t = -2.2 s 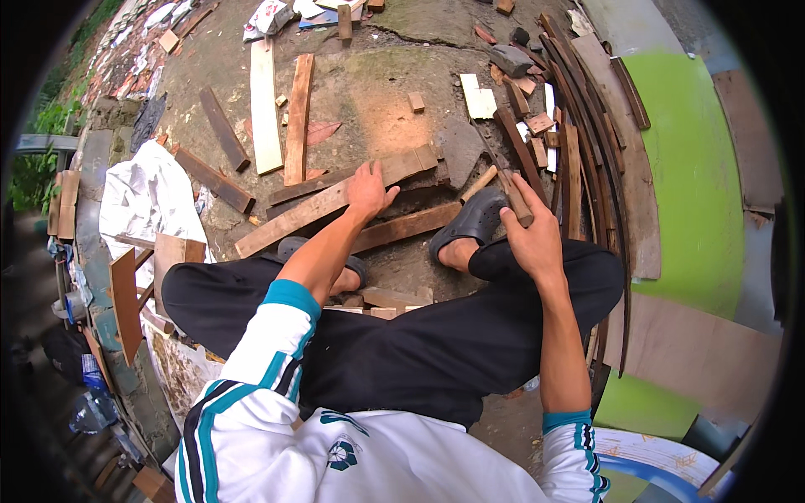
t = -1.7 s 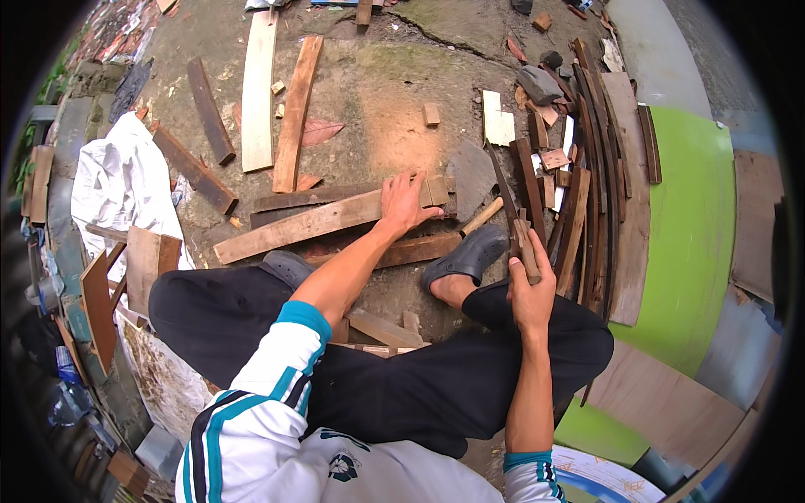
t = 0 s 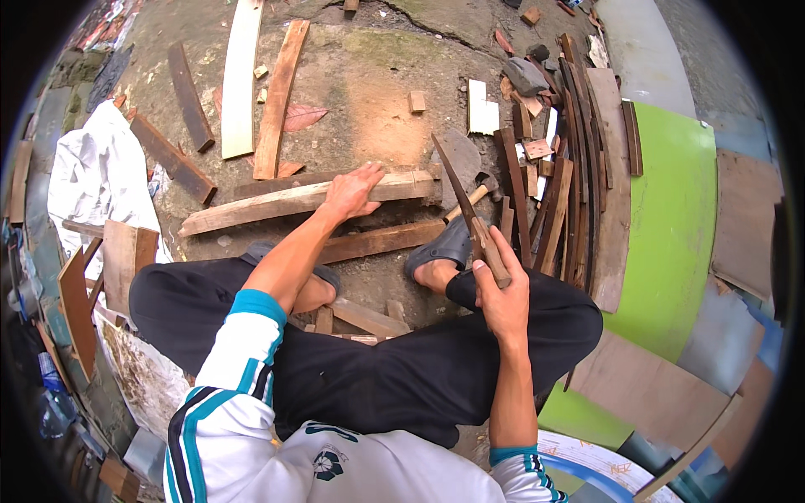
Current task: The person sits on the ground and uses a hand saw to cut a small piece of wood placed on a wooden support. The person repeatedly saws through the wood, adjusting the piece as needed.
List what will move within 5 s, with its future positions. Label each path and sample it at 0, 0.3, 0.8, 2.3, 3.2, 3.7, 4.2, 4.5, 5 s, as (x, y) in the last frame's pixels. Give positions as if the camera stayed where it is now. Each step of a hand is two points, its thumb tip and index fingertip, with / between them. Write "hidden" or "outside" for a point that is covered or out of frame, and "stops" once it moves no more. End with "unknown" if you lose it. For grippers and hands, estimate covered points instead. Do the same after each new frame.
hand saw with wooden handle: (470, 218) (472, 225) (449, 232) (425, 224) (422, 216) (417, 202) (421, 199) (421, 200) (419, 220)
left hand: (375, 202)/(384, 168) (370, 190)/(377, 159) (374, 184)/(372, 160) (368, 186)/(368, 157) (365, 206)/(371, 174) (362, 197)/(363, 165) (372, 195)/(366, 172) stops
right hand: (479, 261)/(491, 230) (475, 276)/(489, 244) (450, 286)/(469, 246) (421, 251)/(436, 220) (414, 246)/(431, 216) (409, 234)/(424, 204) (418, 234)/(431, 202) (419, 237)/(431, 206) (415, 262)/(431, 228)

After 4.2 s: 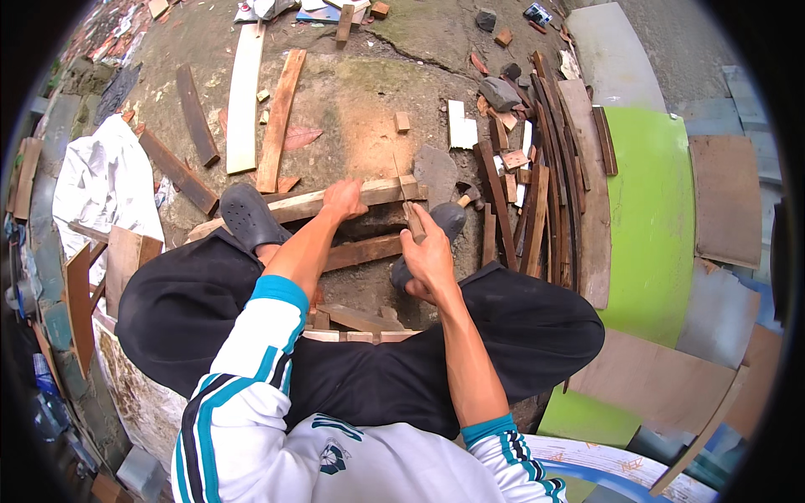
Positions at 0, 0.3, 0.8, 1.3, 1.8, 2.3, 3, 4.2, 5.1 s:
hand saw with wooden handle: (406, 201) (406, 202) (405, 216) (405, 231) (409, 195) (407, 192) (406, 203) (408, 217) (425, 258)
right hand: (405, 231)/(416, 204) (406, 234)/(416, 208) (403, 252)/(416, 223) (403, 252)/(415, 221) (404, 221)/(415, 199) (402, 214)/(417, 197) (407, 228)/(418, 208) (411, 246)/(423, 218) (428, 295)/(439, 260)

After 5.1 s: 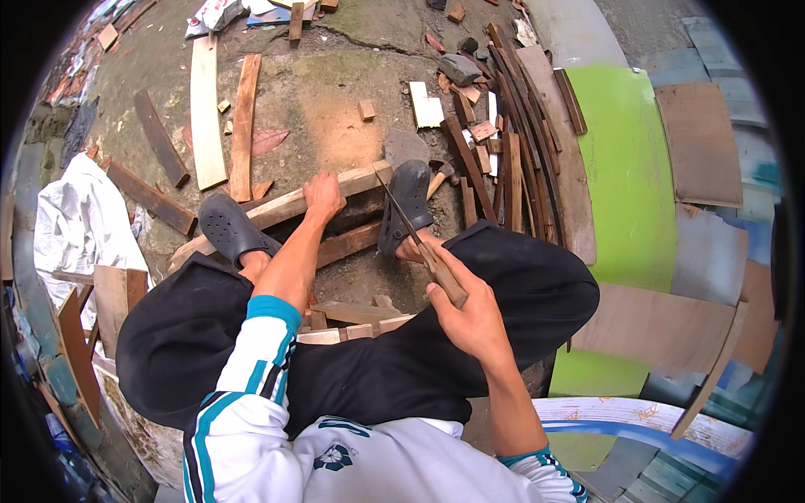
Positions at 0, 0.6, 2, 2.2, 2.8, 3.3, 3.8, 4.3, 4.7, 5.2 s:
hand saw with wooden handle: (416, 238) (411, 232) (405, 239) (390, 191) (384, 168) (392, 178) (394, 179) (387, 178) (394, 204) (389, 200)
right hand: (426, 274)/(430, 237) (418, 265)/(422, 230) (416, 271)/(419, 235) (401, 227)/(408, 199) (385, 196)/(394, 174) (392, 208)/(400, 184) (387, 202)/(399, 182) (390, 204)/(401, 182) (397, 233)/(406, 201) (391, 232)/(400, 202)

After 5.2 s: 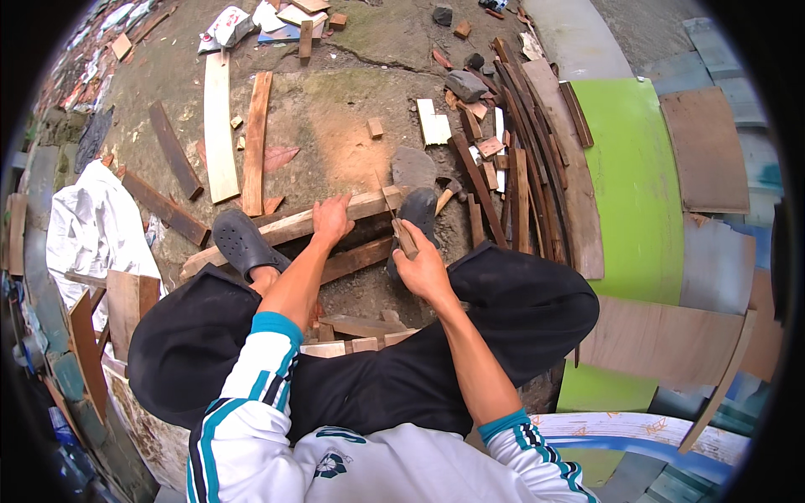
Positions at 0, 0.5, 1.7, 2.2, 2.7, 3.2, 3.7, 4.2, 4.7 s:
hand saw with wooden handle: (394, 219) (399, 225) (393, 214) (391, 193) (390, 189) (392, 192) (393, 198) (390, 212) (398, 234)
right hand: (395, 250)/(405, 221) (398, 256)/(406, 224) (398, 246)/(406, 215) (395, 222)/(404, 197) (392, 215)/(401, 193) (391, 218)/(400, 197) (397, 228)/(404, 205) (397, 242)/(405, 215) (402, 263)/(407, 229)

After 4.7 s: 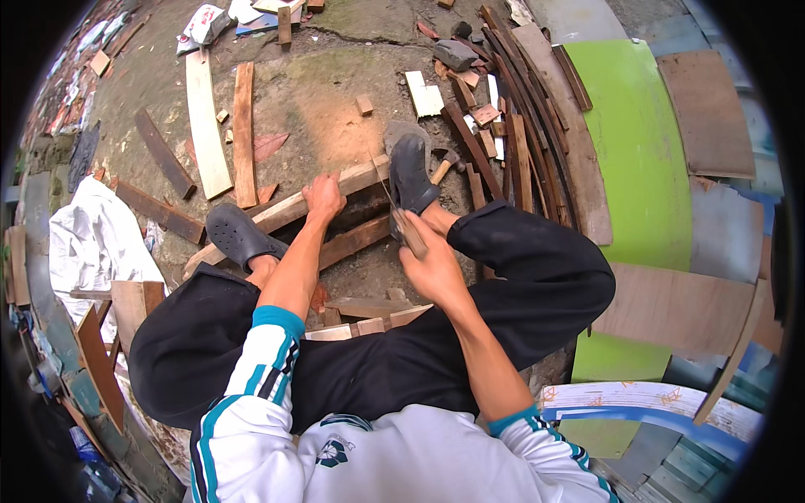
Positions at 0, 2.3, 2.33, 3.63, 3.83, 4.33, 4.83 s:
hand saw with wooden handle: (396, 210) (385, 171) (388, 174) (389, 176) (381, 185) (384, 199) (390, 212)
right hand: (402, 240)/(406, 203) (392, 207)/(400, 182) (394, 212)/(401, 185) (388, 218)/(398, 186) (382, 235)/(393, 196) (389, 249)/(398, 209) (393, 262)/(402, 220)

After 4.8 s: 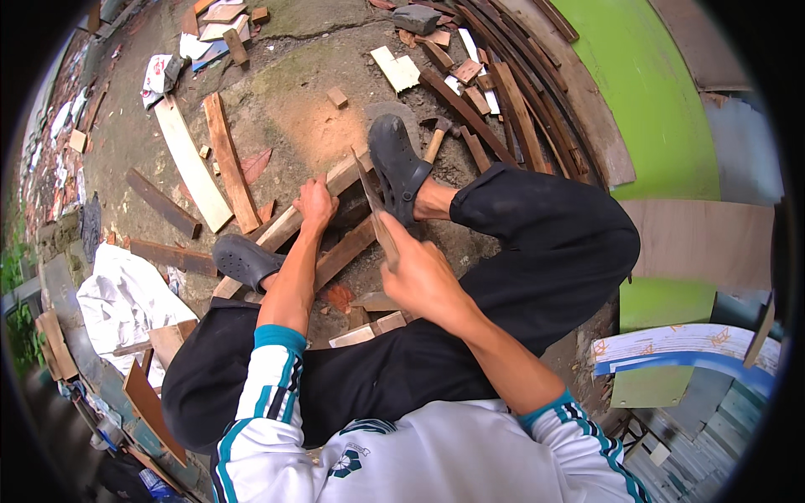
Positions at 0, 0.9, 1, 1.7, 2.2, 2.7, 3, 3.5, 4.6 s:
hand saw with wooden handle: (375, 207) (379, 209) (408, 238) (364, 169) (376, 184) (377, 204) (364, 166) (370, 154) (486, 159)
long pale wooden beam: (287, 223) (287, 223) (290, 222) (292, 219) (293, 220) (290, 222) (295, 218) (301, 209) (296, 215)
left hand: (335, 198)/(328, 176) (336, 198)/(330, 176) (335, 196)/(330, 177) (340, 186)/(339, 171) (340, 186)/(340, 172) (336, 189)/(334, 174) (341, 188)/(339, 168) (346, 188)/(340, 163) (398, 186)/(356, 159)
right hand: (390, 259)/(391, 211) (398, 252)/(396, 206) (419, 286)/(415, 232) (381, 198)/(382, 166) (393, 212)/(394, 181) (391, 234)/(392, 189) (380, 198)/(382, 167) (379, 191)/(379, 164) (507, 206)/(510, 167)

